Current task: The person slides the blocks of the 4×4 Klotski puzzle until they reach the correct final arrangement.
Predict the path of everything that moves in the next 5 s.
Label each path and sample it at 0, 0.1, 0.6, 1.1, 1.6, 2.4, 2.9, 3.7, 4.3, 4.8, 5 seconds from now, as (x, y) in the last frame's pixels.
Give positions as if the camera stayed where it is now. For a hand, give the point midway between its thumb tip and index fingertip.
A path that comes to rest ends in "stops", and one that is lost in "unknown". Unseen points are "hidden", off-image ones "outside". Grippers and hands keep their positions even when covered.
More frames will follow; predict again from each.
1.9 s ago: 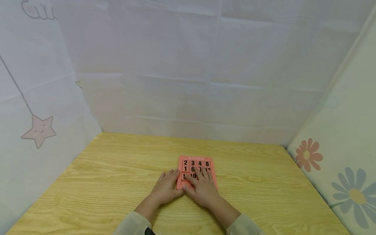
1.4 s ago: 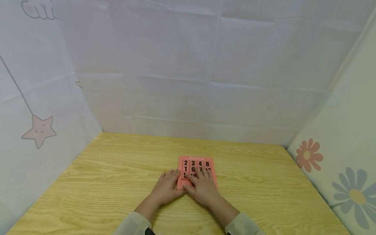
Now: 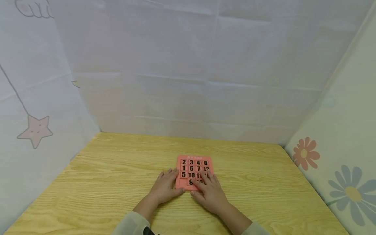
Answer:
pink number 9 tile: (191, 182) (190, 182) (187, 182) (184, 182) stops
pink number 13 tile: (199, 181) (199, 181) (199, 181) (199, 181) (199, 181) (198, 183) (194, 183) stops
right hand: (187, 186) (186, 186) (182, 186) (178, 186) (183, 186) (192, 186) (187, 187) (185, 186) (197, 186) unknown

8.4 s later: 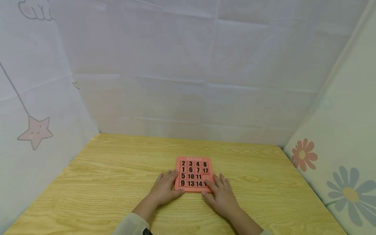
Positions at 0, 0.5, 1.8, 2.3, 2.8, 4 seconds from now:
right hand: (199, 187) (201, 179) (198, 177) (198, 180) (198, 181) unknown

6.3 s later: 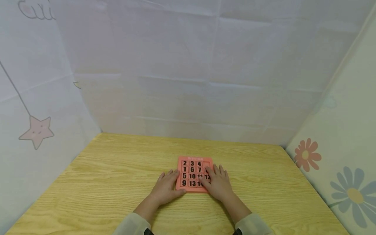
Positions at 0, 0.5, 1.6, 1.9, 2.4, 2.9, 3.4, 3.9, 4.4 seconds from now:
right hand: (198, 172) (194, 169) stops

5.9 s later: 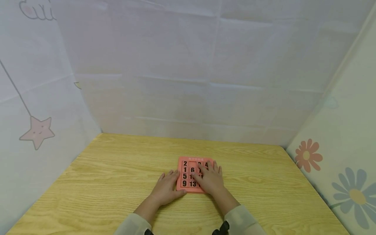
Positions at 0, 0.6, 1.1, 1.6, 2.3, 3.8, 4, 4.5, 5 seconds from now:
pink number 2 tile: (185, 163) (185, 163) (186, 163) (186, 163) (190, 164) stops

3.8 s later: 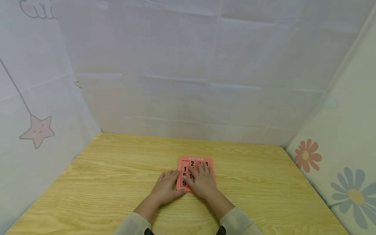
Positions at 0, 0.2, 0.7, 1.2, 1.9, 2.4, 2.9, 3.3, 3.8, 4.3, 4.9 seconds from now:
right hand: (181, 172) (180, 174) (179, 175) (179, 173) (179, 170) (179, 169) (180, 173) (179, 178) (179, 180) (179, 179) (180, 176)

